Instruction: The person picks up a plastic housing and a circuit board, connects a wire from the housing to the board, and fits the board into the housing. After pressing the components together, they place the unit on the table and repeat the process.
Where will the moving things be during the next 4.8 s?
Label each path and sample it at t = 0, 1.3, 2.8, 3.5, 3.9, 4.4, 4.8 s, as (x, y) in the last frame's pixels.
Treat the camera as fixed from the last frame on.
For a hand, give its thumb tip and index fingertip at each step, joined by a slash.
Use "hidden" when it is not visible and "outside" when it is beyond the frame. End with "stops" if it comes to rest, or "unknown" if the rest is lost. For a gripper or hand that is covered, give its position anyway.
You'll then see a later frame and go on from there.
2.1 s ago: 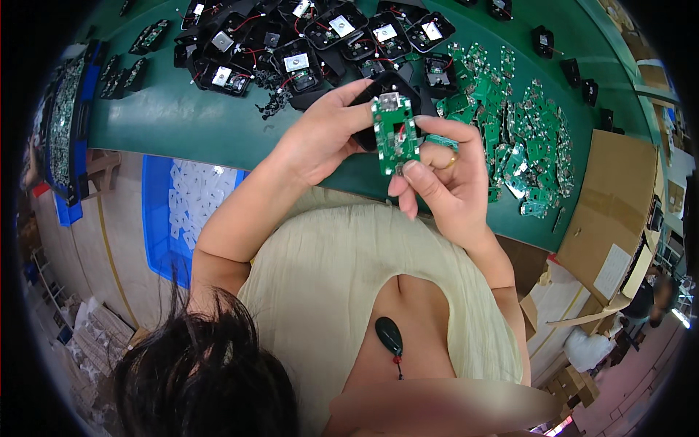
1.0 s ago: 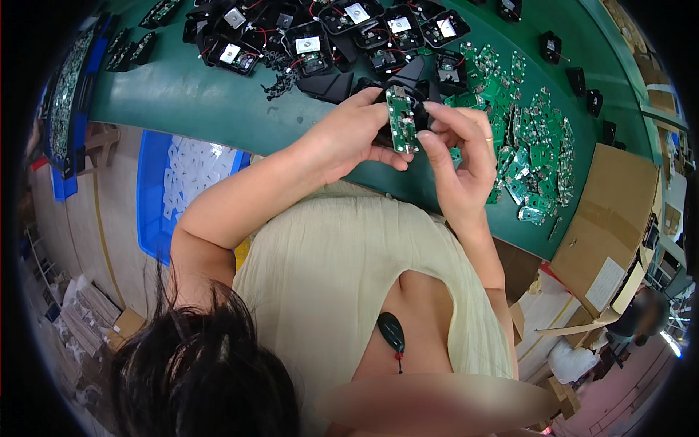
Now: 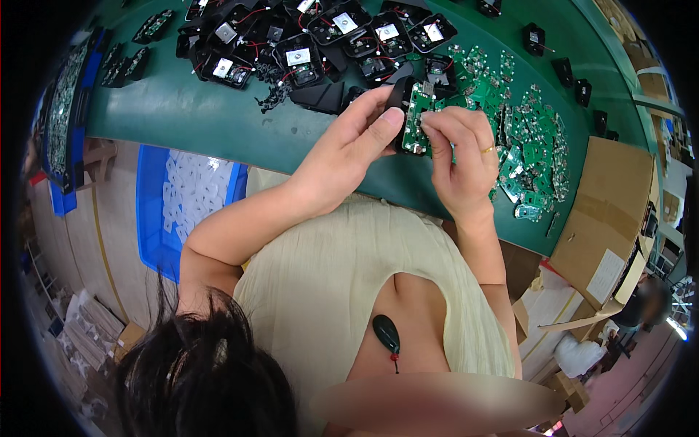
black plastic housing: (406, 114) (408, 103) (413, 103) (375, 14) outside outside outside
green circuit board: (417, 117) (412, 101) (415, 98) (374, 12) outside outside outside
left hand: (397, 111)/(406, 93) (411, 98)/(415, 89) (409, 117)/(402, 71) (369, 12)/outside outside outside outside
right hand: (430, 123)/(433, 113) (426, 106)/(428, 78) (427, 102)/(435, 67) (422, 7)/outside outside outside outside

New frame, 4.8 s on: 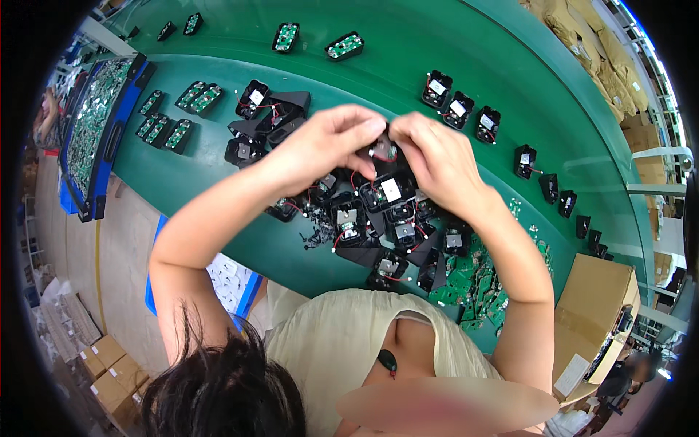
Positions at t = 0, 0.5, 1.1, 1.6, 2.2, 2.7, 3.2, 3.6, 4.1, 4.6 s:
black plastic housing: (384, 146) (406, 261) (403, 299) (407, 257) (426, 254) (428, 259) (437, 274) (419, 284) stops
green circuit board: hidden hidden hidden hidden (472, 276) (454, 281) (446, 286) (445, 294) stops
left hand: (382, 119)/(385, 124) (392, 252)/(401, 242) (408, 309)/(422, 289) (414, 259)/(420, 248) (432, 252)/(435, 244) (436, 260)/(437, 252) (437, 286)/(449, 259) (439, 286)/(446, 265) (437, 288)/(446, 282) (440, 292)/(439, 278)
right hand: (401, 139)/(395, 124) (401, 289)/(407, 278) (503, 244)/(504, 232) (512, 210)/(519, 196) (487, 286)/(488, 272) (467, 298)/(470, 284) (459, 296)/(463, 288) (453, 289)/(465, 284) (456, 291)/(461, 291) (453, 290)/(459, 289)

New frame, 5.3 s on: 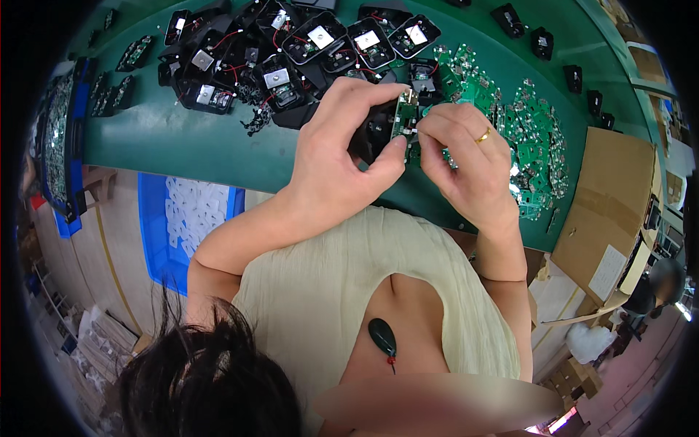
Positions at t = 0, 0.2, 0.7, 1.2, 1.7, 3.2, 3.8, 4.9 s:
black plastic housing: (378, 131) (375, 131) (377, 133) (369, 121) (382, 122) (370, 144) (280, 14) outside
green circuit board: (405, 122) (403, 121) (403, 123) (395, 113) (407, 121) (384, 132) (270, 7) outside
left hand: (394, 140)/(400, 93) (395, 142)/(401, 94) (392, 142)/(401, 92) (401, 129)/(396, 78) (397, 134)/(395, 76) (388, 133)/(385, 88) (357, 47)/(346, 13) outside
right hand: (426, 140)/(428, 126) (425, 142)/(426, 126) (424, 148)/(421, 131) (420, 131)/(432, 110) (398, 143)/(432, 87) (401, 126)/(409, 122) (375, 58)/(375, 13) outside

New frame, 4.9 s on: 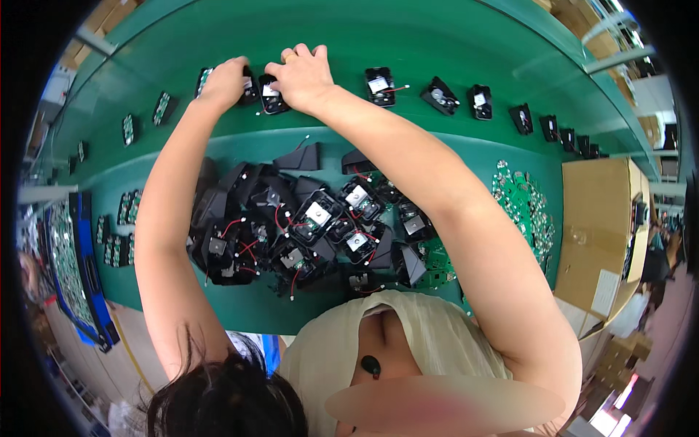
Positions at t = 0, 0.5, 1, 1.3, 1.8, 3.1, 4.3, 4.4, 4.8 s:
black plastic housing: (206, 84) (144, 171) stops
green circuit board: (204, 82) (142, 170) stops
black plastic housing: (246, 86) (280, 77) (315, 154) (315, 194) (310, 267) (379, 298) (387, 276) (387, 277) (400, 283)
black plastic housing: (273, 94) (300, 88) (357, 160) (372, 223) (368, 209) stops
black plastic housing: hidden hidden (383, 155) (399, 234) hidden hidden hidden hidden hidden
green circuit board: hidden hidden hidden hidden hidden hidden (422, 299) (419, 299) (411, 290)
left hand: (244, 78)/(247, 62) (275, 62)/(279, 63) (307, 128)/(317, 129) (313, 167)/(319, 152) (316, 275)/(308, 246) (381, 295)/(382, 287) (393, 275)/(394, 266) (394, 277)/(395, 267) (405, 288)/(404, 263)
right hand: (276, 83)/(275, 71) (309, 86)/(291, 67) (368, 160)/(342, 133) (391, 228)/(368, 191) (385, 221)/(367, 189) (455, 164)/(440, 142) (442, 314)/(450, 292) (440, 312)/(448, 291) (431, 297)/(435, 277)

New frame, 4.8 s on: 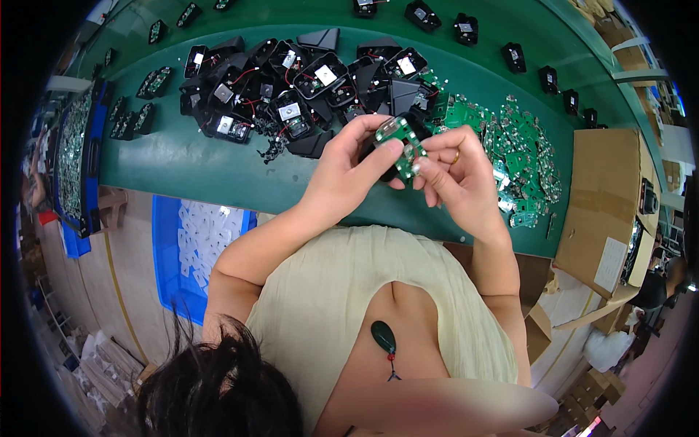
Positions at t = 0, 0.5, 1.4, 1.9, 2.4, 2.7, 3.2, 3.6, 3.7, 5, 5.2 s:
black plastic housing: (391, 142) (380, 142) (378, 135) (371, 131) (373, 137) (376, 138) (372, 132) (377, 128) (380, 128) (387, 127) (389, 124)
green circuit board: (401, 147) (403, 144) (405, 140) (398, 135) (399, 133) (401, 137) (390, 124) (400, 113) (400, 119) (395, 132) (393, 125)
left hand: (394, 134)/(397, 121) (395, 131)/(406, 112) (406, 136)/(406, 126) (393, 142)/(389, 112) (394, 142)/(397, 106) (394, 142)/(396, 111) (388, 130)/(386, 104) (386, 133)/(384, 86) (380, 139)/(383, 90) (372, 126)/(383, 110) (375, 131)/(380, 103)
right hand: (422, 158)/(429, 139) (425, 139)/(430, 133) (422, 133)/(428, 128) (422, 133)/(429, 127) (421, 149)/(421, 133) (423, 161)/(421, 146) (411, 146)/(407, 129) (394, 154)/(416, 97) (397, 158)/(420, 101) (406, 142)/(410, 134) (407, 133)/(409, 124)

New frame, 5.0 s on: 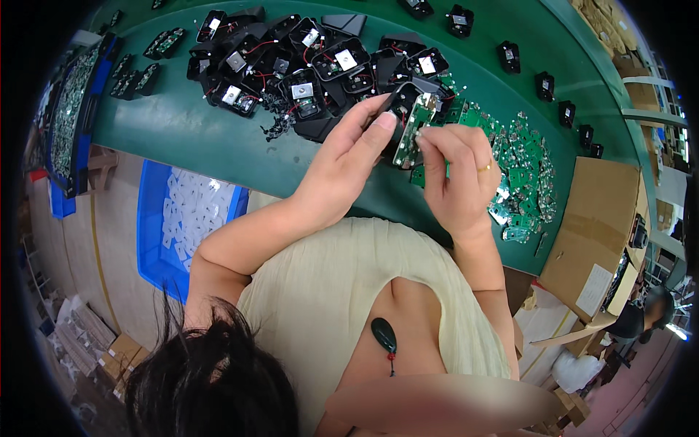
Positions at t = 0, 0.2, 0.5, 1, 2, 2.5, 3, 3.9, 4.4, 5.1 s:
black plastic housing: (405, 122) (408, 119) (402, 121) (386, 105) outside stops
green circuit board: (415, 129) (414, 121) (411, 116) (388, 97) outside stops
black plastic housing: hidden hidden hidden outside outside outside (336, 116) (426, 161) (409, 141) (373, 122)
green circuit board: hidden hidden hidden hidden hidden hidden hidden (462, 127) (442, 98) (405, 128)
left hand: (390, 118)/(401, 104) (393, 124)/(400, 97) (402, 135)/(397, 99) (388, 104)/(383, 63) outside outside (330, 110)/(342, 96) (414, 157)/(427, 135) (403, 132)/(400, 122) (385, 116)/(376, 100)
right hand: (421, 140)/(428, 133) (423, 131)/(428, 123) (417, 140)/(418, 122) (390, 120)/(401, 63) outside (361, 28)/outside (523, 113)/(534, 110) (484, 125)/(484, 109) (450, 113)/(443, 107) (435, 145)/(437, 129)

